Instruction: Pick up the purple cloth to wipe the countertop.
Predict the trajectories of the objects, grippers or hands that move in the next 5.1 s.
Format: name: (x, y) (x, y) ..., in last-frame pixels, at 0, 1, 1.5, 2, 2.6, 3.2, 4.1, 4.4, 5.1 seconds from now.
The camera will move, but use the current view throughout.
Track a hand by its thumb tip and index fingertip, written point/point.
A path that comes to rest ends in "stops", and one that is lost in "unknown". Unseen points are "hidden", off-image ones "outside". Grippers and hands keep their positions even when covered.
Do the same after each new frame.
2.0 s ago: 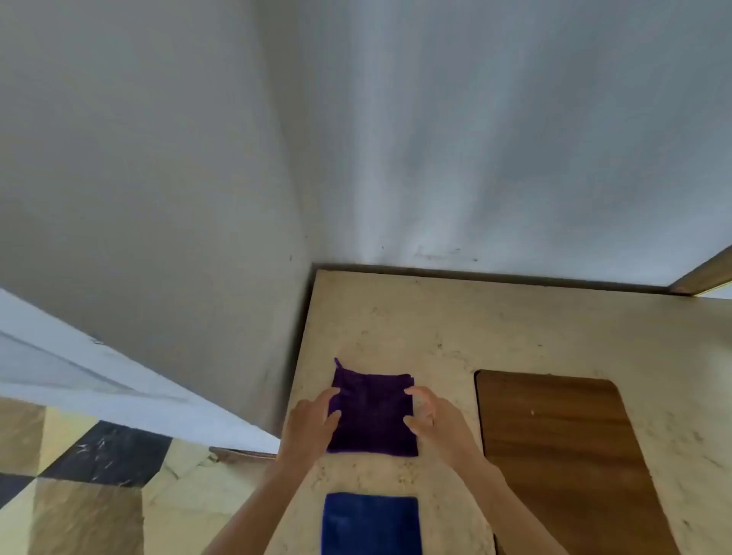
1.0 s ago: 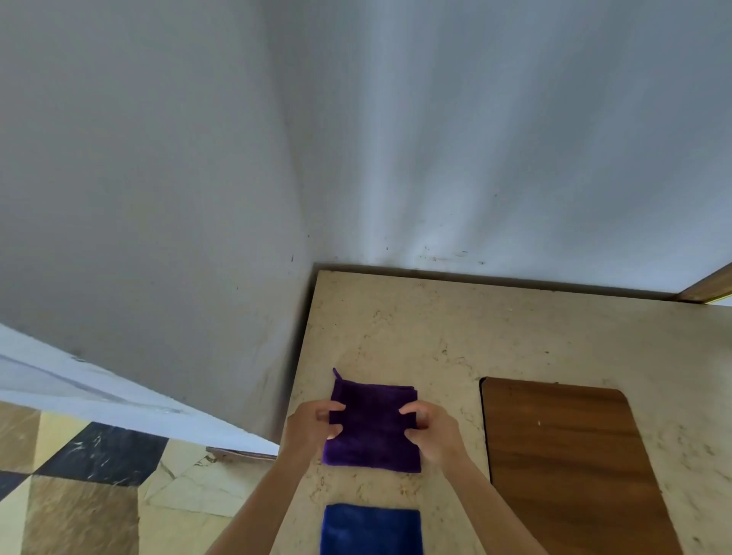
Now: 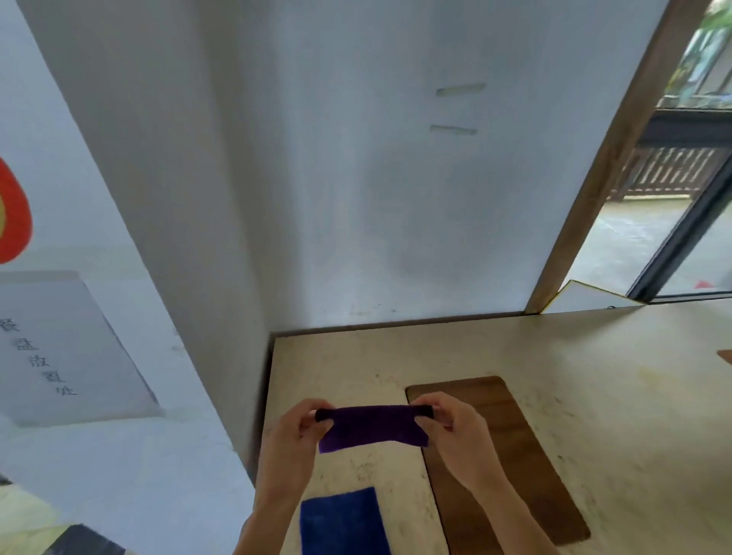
purple cloth: (374, 426) outside outside outside outside (707, 410) (658, 378) outside (606, 336)
left hand: (324, 423)/(336, 413) outside outside (730, 462)/(702, 430) (681, 439)/(657, 425) (637, 435)/(617, 413) stops
right hand: (419, 421)/(410, 407) outside outside outside outside/(709, 443) (689, 414)/(669, 396) (642, 386)/(622, 369) (721, 474)/(689, 447) (589, 339)/(574, 328)

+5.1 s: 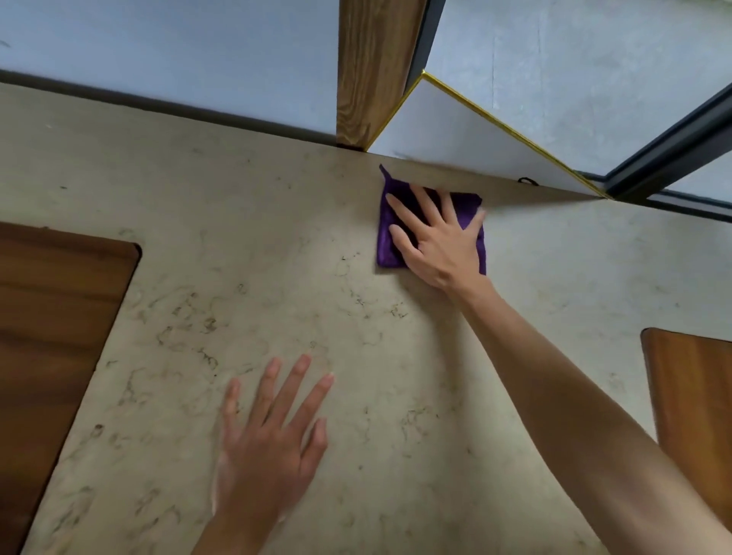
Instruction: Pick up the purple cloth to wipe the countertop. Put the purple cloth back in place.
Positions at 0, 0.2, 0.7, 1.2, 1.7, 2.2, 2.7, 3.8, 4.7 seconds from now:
purple cloth: (431, 229) (422, 329) (442, 468) (422, 362) (411, 450) (410, 448) (410, 431) hidden outside
left hand: (316, 422)/(320, 374) (312, 421)/(318, 374) (315, 420)/(319, 371) (314, 419)/(320, 372) (338, 418)/(336, 387) (372, 472)/(363, 422) (361, 430)/(372, 423) unknown
right hand: (395, 225)/(391, 196) (382, 335)/(378, 292) (392, 478)/(392, 422) (381, 370)/(383, 326) (444, 436)/(444, 416) (450, 482)/(457, 436) (472, 452)/(472, 442) unknown

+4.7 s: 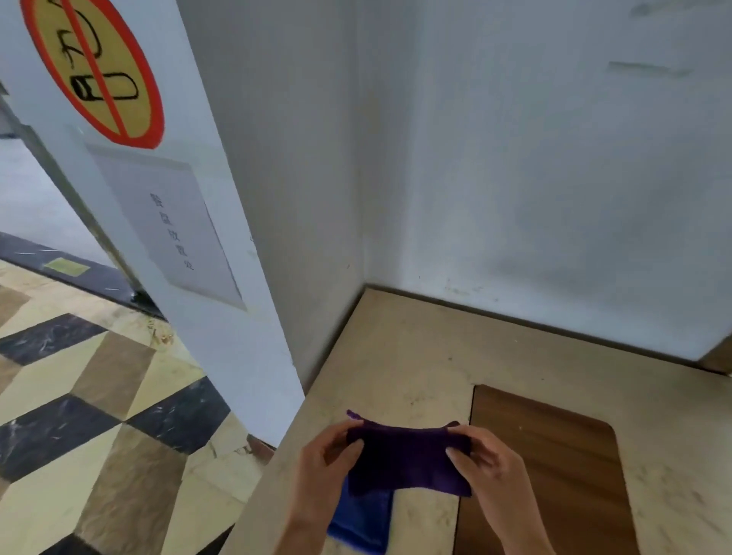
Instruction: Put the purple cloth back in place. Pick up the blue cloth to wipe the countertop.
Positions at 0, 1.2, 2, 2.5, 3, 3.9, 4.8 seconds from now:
purple cloth: (408, 459) (389, 389) (389, 389) (389, 389) (389, 389) (389, 389) hidden
blue cloth: (363, 514) (363, 514) (353, 490) (353, 457) (392, 475) hidden outside
left hand: (358, 450)/(367, 430) (347, 400)/(351, 379) (329, 477)/(335, 462) (323, 445)/(332, 442) (359, 444)/(369, 437) outside outside
right hand: (447, 456)/(445, 437) (404, 399)/(417, 382) (381, 504)/(381, 489) (386, 475)/(383, 463) (452, 491)/(448, 472) unknown

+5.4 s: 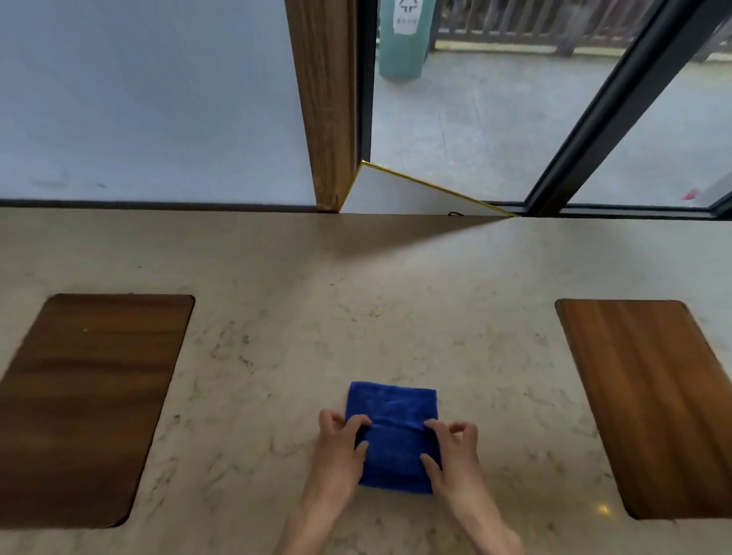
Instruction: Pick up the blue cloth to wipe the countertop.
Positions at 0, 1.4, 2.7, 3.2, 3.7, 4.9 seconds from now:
blue cloth: (392, 436) (380, 253) (417, 254) (421, 272) (426, 502) (389, 327)
left hand: (363, 442)/(367, 421) (310, 381)/(310, 349) (308, 385)/(308, 354) (309, 382)/(307, 351) stops
right hand: (423, 458)/(425, 424) (356, 249)/(355, 230) (397, 252)/(390, 233) (399, 270)/(394, 248) (386, 520)/(378, 474) (359, 329)/(355, 302)

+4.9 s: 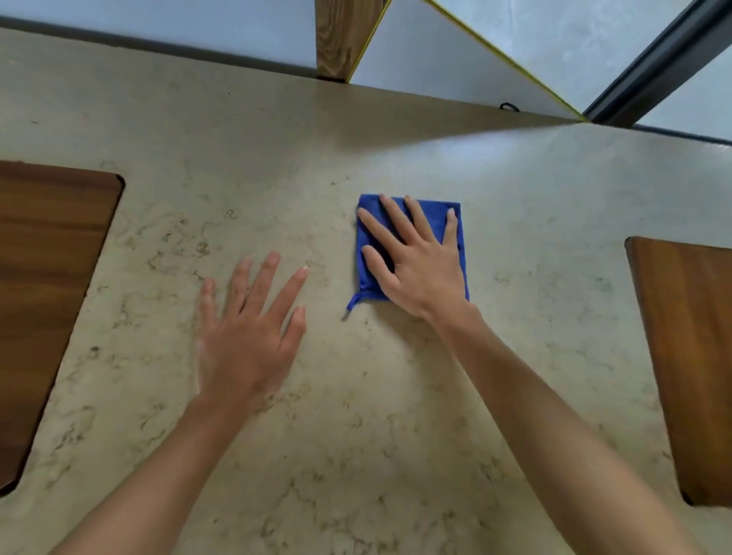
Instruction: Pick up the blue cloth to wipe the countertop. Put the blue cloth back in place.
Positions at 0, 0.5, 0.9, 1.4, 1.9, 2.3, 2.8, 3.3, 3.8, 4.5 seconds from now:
blue cloth: (412, 249) (433, 385) (432, 386) (432, 385) (436, 391) (571, 395) hidden hidden hidden hidden
left hand: (292, 309)/(294, 265) (294, 308)/(291, 261) (371, 366)/(373, 344) (388, 380)/(386, 355) (386, 366)/(398, 368) (482, 376)/(518, 387) unknown
right hand: (370, 248)/(367, 211) (385, 381)/(382, 334) (460, 386)/(463, 363) (466, 401)/(474, 371) (480, 382)/(484, 378) (633, 378)/(646, 376) unknown

